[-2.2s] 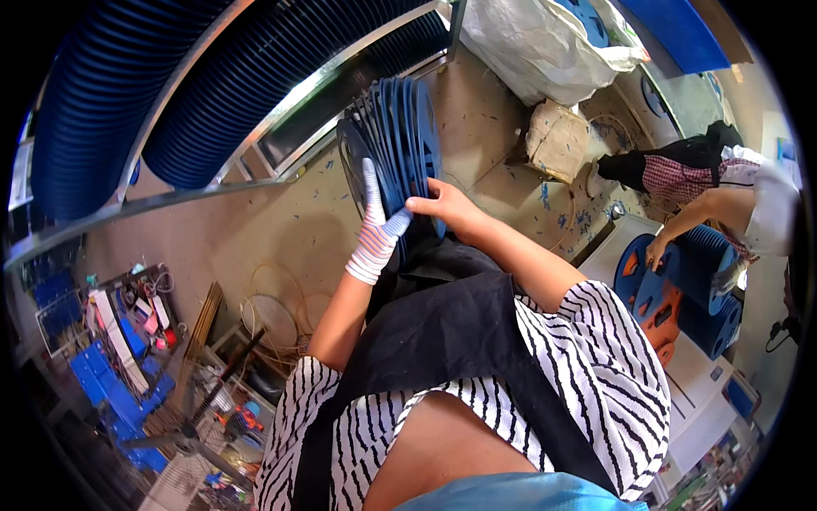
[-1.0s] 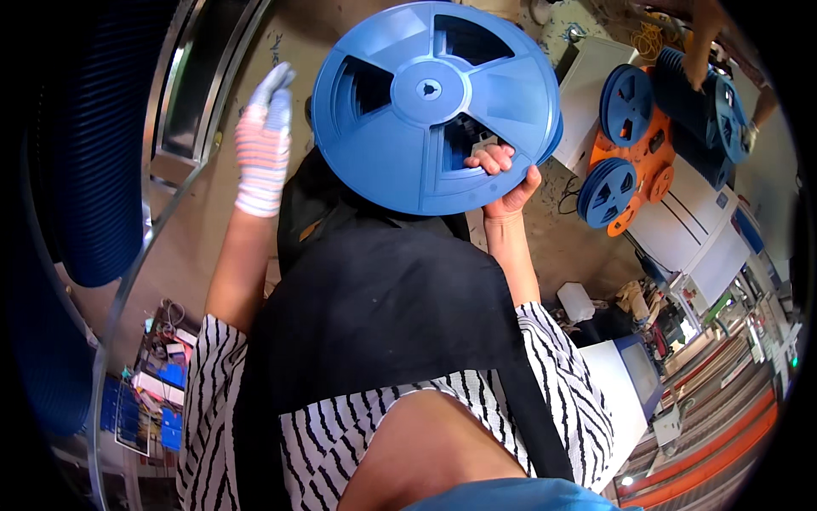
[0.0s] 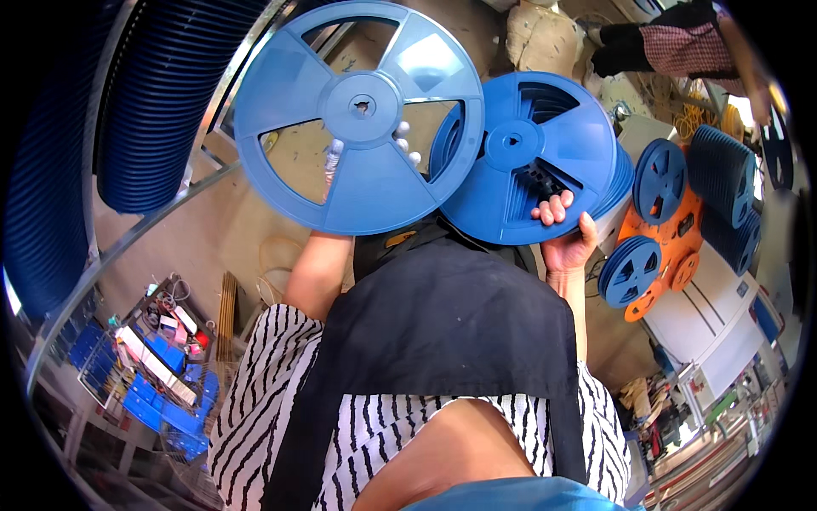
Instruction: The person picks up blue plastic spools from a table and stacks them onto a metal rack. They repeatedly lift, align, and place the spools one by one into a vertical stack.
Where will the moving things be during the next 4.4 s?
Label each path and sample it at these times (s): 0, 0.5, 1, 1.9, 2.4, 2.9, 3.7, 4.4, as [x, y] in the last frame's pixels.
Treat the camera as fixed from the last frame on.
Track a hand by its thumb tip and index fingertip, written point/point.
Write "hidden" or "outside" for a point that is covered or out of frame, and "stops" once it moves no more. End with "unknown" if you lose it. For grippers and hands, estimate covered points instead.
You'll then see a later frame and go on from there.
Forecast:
stack of blue plastic spools: [526, 153] [529, 149] [521, 145] [535, 161] [535, 161] [535, 149] [508, 147] [532, 154]
small bunch of blue plastic spools: [361, 115] [312, 126] [316, 108] [338, 118] [338, 116] [282, 140] [447, 136] [335, 113]
left hand: [340, 137]/[394, 113] [286, 149]/[341, 114] [335, 124]/[355, 106] [313, 148]/[376, 136] [312, 145]/[373, 120] [258, 171]/[308, 123] [452, 172]/[454, 139] [315, 139]/[373, 119]
right hand: [587, 216]/[567, 202] [605, 232]/[586, 216] [608, 217]/[586, 204] [589, 197]/[569, 196] [609, 228]/[592, 221] [619, 235]/[602, 231] [471, 194]/[459, 176] [581, 157]/[565, 143]

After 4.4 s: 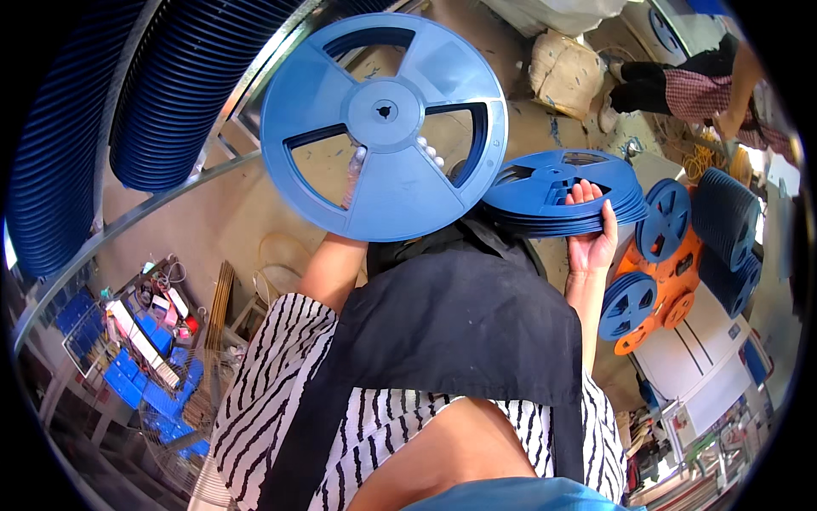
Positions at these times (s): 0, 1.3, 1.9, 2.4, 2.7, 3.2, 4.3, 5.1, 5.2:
stack of blue plastic spools: [562, 192] [435, 49] [442, 59] [445, 60] [447, 61] [443, 61] [438, 64] stops
small bunch of blue plastic spools: [384, 123] [330, 41] [334, 20] [335, 13] [334, 19] [324, 27] [345, 13] [320, 29] [321, 28]
left hand: [362, 147]/[420, 136] [335, 39]/[336, 34] [340, 17]/[345, 16] [347, 19]/[350, 15] [341, 19]/[346, 18] [337, 27]/[342, 23] [350, 15]/[351, 16] [326, 26]/[330, 24] [326, 25]/[330, 23]
right hand: [607, 201]/[593, 185] [460, 57]/[453, 57] [460, 57]/[453, 59] [462, 57]/[455, 58] [463, 56]/[456, 57] [460, 53]/[454, 56] [454, 55]/[449, 58] stops

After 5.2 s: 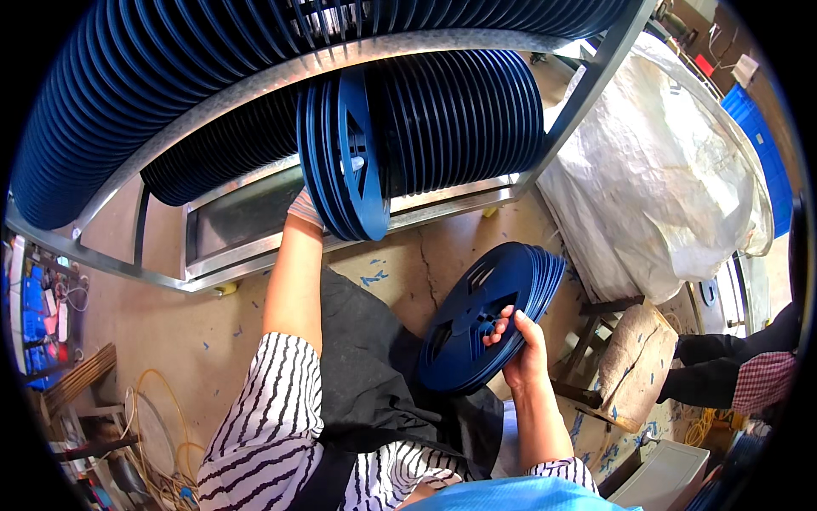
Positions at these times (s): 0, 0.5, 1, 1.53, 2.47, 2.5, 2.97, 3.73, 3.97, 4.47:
stack of blue plastic spools: [489, 318] [488, 317] [488, 317] [507, 263] [470, 263] [468, 261] [440, 249] [434, 262] stops
small bunch of blue plastic spools: [343, 156] [387, 155] [392, 155] [399, 161] [383, 161] [380, 160] [351, 158] [342, 152] [355, 150] [348, 146]
left hand: [352, 156]/[360, 158] [392, 163]/[387, 148] [400, 159]/[399, 151] [383, 154]/[405, 161] [387, 169]/[390, 163] [380, 166]/[385, 162] [362, 152]/[375, 163] [363, 164]/[358, 148] [370, 156]/[362, 150] [367, 155]/[362, 141]
right hand: [520, 311]/[506, 311] [518, 311]/[505, 311] [499, 311]/[497, 305] [436, 255]/[464, 237] [397, 253]/[425, 233] [394, 254]/[421, 233] [374, 248]/[403, 224] [355, 265]/[381, 240] [365, 255]/[392, 233] [361, 254]/[390, 231]

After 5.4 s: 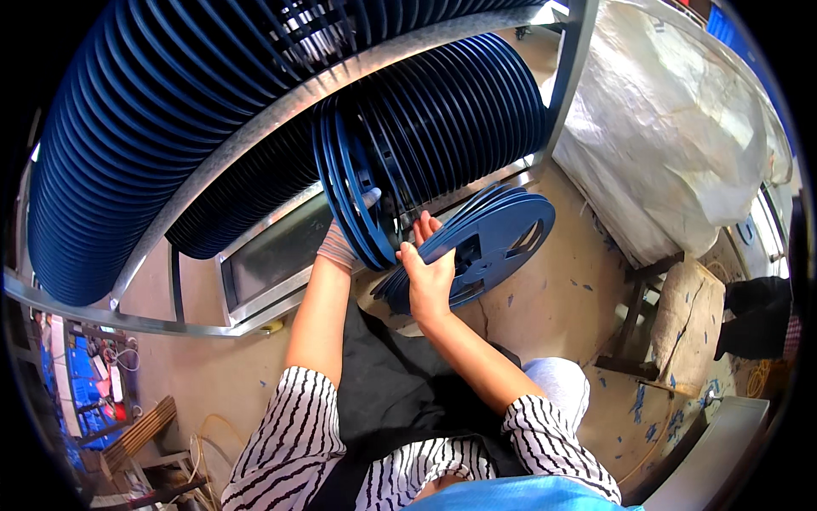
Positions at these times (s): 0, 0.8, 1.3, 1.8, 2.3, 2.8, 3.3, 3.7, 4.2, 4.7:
stack of blue plastic spools: [475, 249] [494, 251] [511, 267] [510, 272] [510, 275] [517, 272] [527, 271] [523, 274] [512, 274] [511, 276]
small bunch of blue plastic spools: [355, 185] [346, 192] [357, 176] [383, 161] [376, 153] [376, 152] [385, 168] [381, 159] [376, 151] [373, 152]
left hand: [381, 190]/[384, 176] [371, 192]/[372, 181] [379, 170]/[380, 165] [360, 168]/[364, 163] [396, 136]/[361, 117] [382, 167]/[371, 168] [385, 186]/[374, 194] [367, 147]/[362, 153] [369, 154]/[333, 148] [379, 150]/[373, 144]
right hand: [406, 246]/[434, 217] [445, 237]/[471, 211] [469, 258]/[491, 232] [467, 263]/[487, 237] [465, 262]/[486, 234] [471, 255]/[492, 229] [477, 256]/[496, 231] [474, 258]/[493, 232] [461, 263]/[479, 237] [462, 262]/[480, 236]

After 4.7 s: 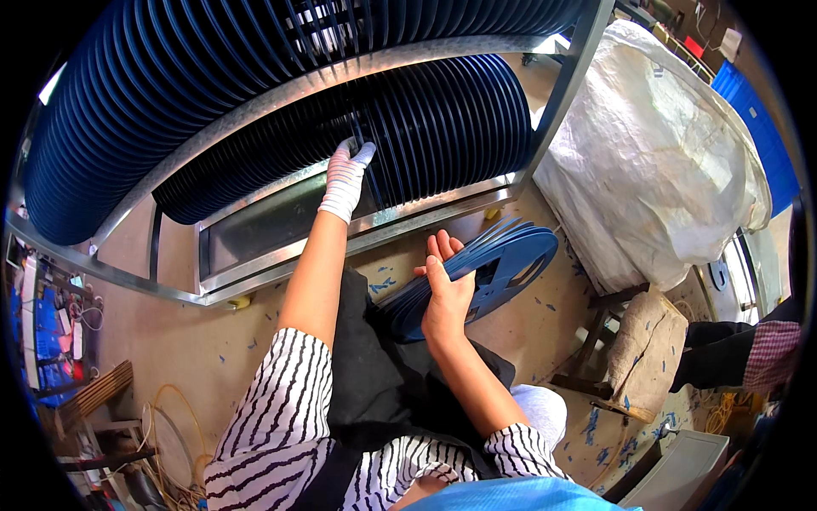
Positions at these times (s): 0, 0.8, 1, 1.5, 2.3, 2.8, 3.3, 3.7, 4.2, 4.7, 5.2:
stack of blue plastic spools: [477, 277] [471, 277] [471, 278] [468, 278] [462, 275] [444, 226] [458, 221] [451, 226] [466, 244] [471, 260] [479, 259]
small bunch of blue plastic spools: [366, 146] [351, 168] [351, 168] [344, 173] [329, 174] [316, 177] [316, 171] [310, 170] [315, 170] [320, 170] [340, 185]
left hand: [373, 144]/[368, 139] [364, 229]/[353, 209] [363, 233]/[352, 212] [347, 241]/[338, 216] [324, 235]/[320, 215] [321, 242]/[318, 222] [313, 237]/[311, 217] [293, 228]/[296, 212] [296, 212]/[301, 196] [287, 184]/[292, 171] [309, 198]/[314, 186]
right hand: [434, 256]/[454, 237] [427, 259]/[446, 241] [426, 259]/[447, 241] [425, 259]/[444, 242] [411, 270]/[431, 248] [362, 218]/[388, 199] [386, 191]/[415, 182] [379, 201]/[406, 188] [403, 235]/[426, 216] [416, 255]/[433, 235] [421, 254]/[437, 235]

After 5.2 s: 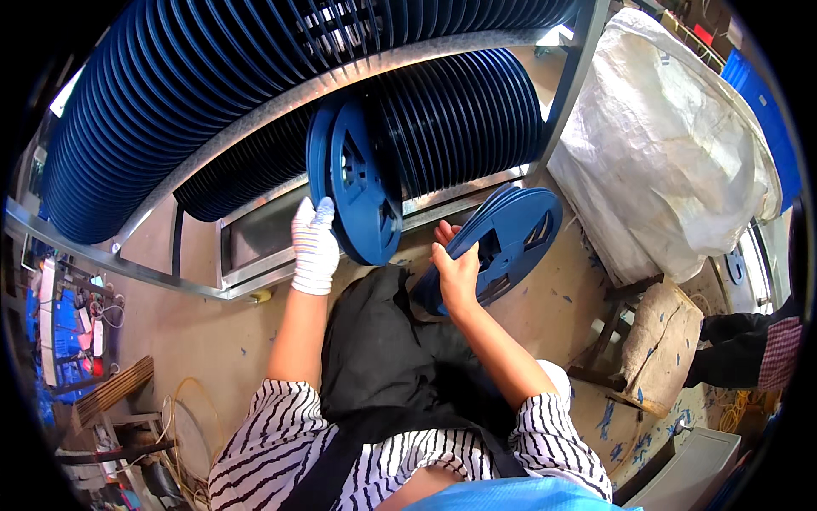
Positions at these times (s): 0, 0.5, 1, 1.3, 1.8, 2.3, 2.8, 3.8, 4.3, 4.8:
stack of blue plastic spools: [493, 249] [471, 236] [483, 233] [499, 251] [520, 284] [508, 285] [512, 286] [514, 280] [491, 289] [503, 291]
small bunch of blue plastic spools: [354, 179] [380, 194] [354, 224] [339, 189] [342, 165] [358, 155] [391, 140] stops
blue plastic spool: hidden hidden [405, 215] [428, 243] [457, 276] [448, 278] [447, 281] [457, 276] [423, 288] [332, 201]
left hand: [325, 193]/[330, 182] [391, 227]/[387, 209] [363, 224]/[361, 211] [321, 175]/[343, 170] [305, 142]/[331, 145] [320, 110]/[337, 111] [373, 100]/[372, 100] [468, 273]/[465, 251] [429, 295]/[437, 282] [338, 199]/[351, 191]
right hand: [436, 245]/[451, 227] [393, 254]/[422, 218] [424, 255]/[439, 225] [465, 299]/[478, 254] [492, 330]/[502, 291] [480, 328]/[490, 291] [475, 325]/[486, 292] [473, 329]/[489, 290] [460, 345]/[473, 297] [492, 316]/[509, 282]

